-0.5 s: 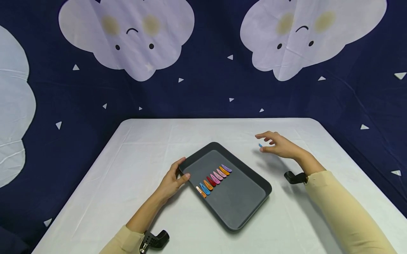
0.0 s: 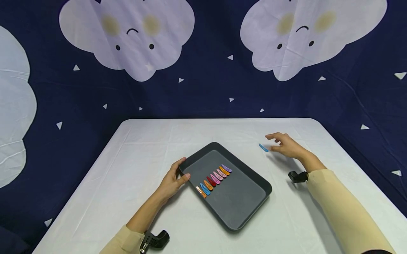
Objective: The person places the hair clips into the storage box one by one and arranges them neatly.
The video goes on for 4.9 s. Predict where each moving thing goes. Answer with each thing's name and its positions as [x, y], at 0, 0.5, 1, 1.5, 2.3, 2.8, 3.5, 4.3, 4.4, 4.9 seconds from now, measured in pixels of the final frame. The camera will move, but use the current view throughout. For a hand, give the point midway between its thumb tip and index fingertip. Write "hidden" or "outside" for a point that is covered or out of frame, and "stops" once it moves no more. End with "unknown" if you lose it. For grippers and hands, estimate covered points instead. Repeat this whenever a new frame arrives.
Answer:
light blue snap hair clip: [263, 147] [263, 147] [264, 148] [263, 148] [263, 147] [261, 145] [246, 145] [232, 157] [231, 158] [230, 163]
right hand: [269, 142] [271, 144] [268, 146] [265, 147] [264, 147] [262, 145] [246, 146] [232, 157] [231, 158] [230, 163]

